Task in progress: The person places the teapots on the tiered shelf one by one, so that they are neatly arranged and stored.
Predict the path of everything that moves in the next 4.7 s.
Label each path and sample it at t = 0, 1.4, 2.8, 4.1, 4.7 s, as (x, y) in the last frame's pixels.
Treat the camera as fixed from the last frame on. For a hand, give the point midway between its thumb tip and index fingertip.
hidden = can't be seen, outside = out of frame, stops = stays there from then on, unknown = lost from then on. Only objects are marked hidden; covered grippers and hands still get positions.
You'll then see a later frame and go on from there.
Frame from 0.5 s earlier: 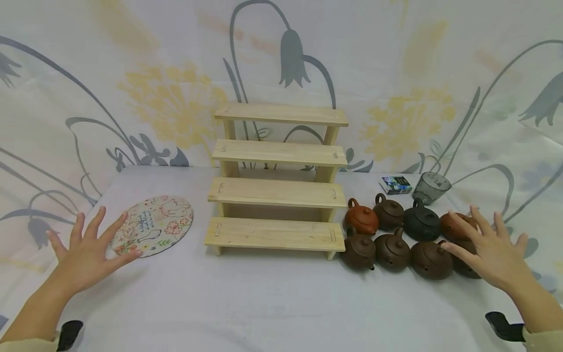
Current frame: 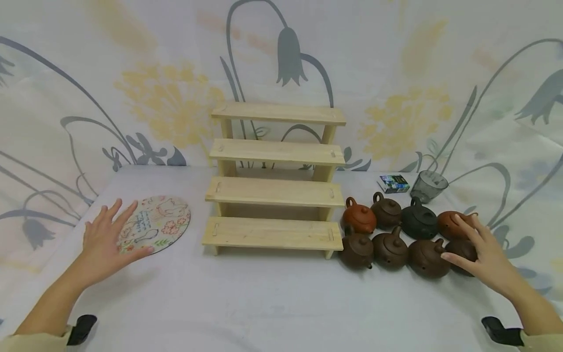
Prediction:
dark brown round teapot: (461, 256) (468, 256) (419, 210) (334, 161) (290, 141)
left hand: (150, 224) (219, 213) stops
right hand: (452, 232) (457, 253) (412, 210) (326, 162) (285, 144)

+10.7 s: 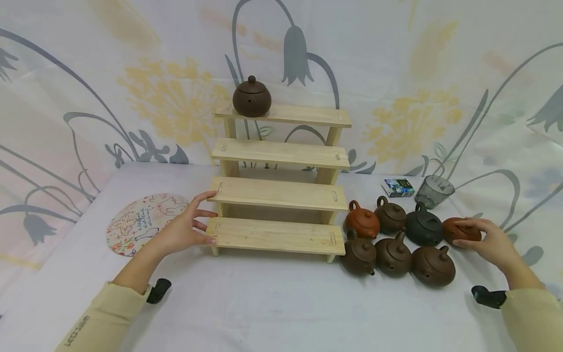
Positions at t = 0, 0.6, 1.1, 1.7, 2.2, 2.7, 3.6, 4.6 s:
red clay teapot: (461, 232) (461, 232) (461, 233) (462, 233) (471, 211) (443, 181) (372, 137) (320, 108)
right hand: (454, 231) (451, 232) (453, 231) (452, 226) (459, 205) (438, 180) (371, 141) (321, 109)

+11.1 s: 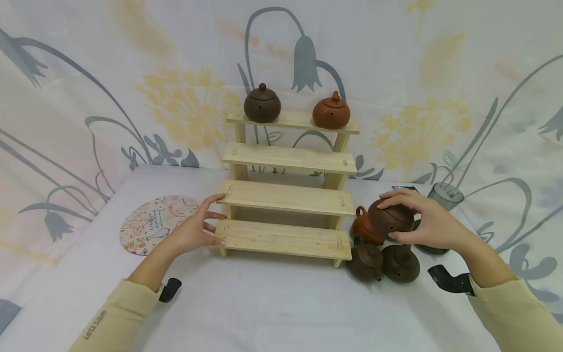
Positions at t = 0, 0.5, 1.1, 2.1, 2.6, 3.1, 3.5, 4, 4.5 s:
brown clay teapot: (391, 217) (352, 192) (300, 166) (265, 149) (260, 146) stops
right hand: (386, 222) (348, 196) (295, 169) (267, 151) (266, 147) (309, 156) (342, 182) (374, 207) (404, 222)

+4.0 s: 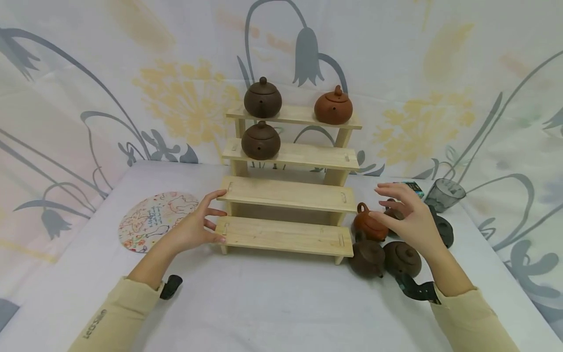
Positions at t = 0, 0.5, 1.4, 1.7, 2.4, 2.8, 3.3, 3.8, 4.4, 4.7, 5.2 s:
black teapot: (441, 231) (441, 231) (441, 231) (441, 231) (441, 231) (438, 235) (438, 236) (443, 232) (430, 215) (410, 203) (382, 181)
right hand: (376, 204) (407, 219) (447, 235) (449, 231) (437, 224) (433, 225) (431, 224) (434, 221) (422, 204) (404, 192) (374, 170)

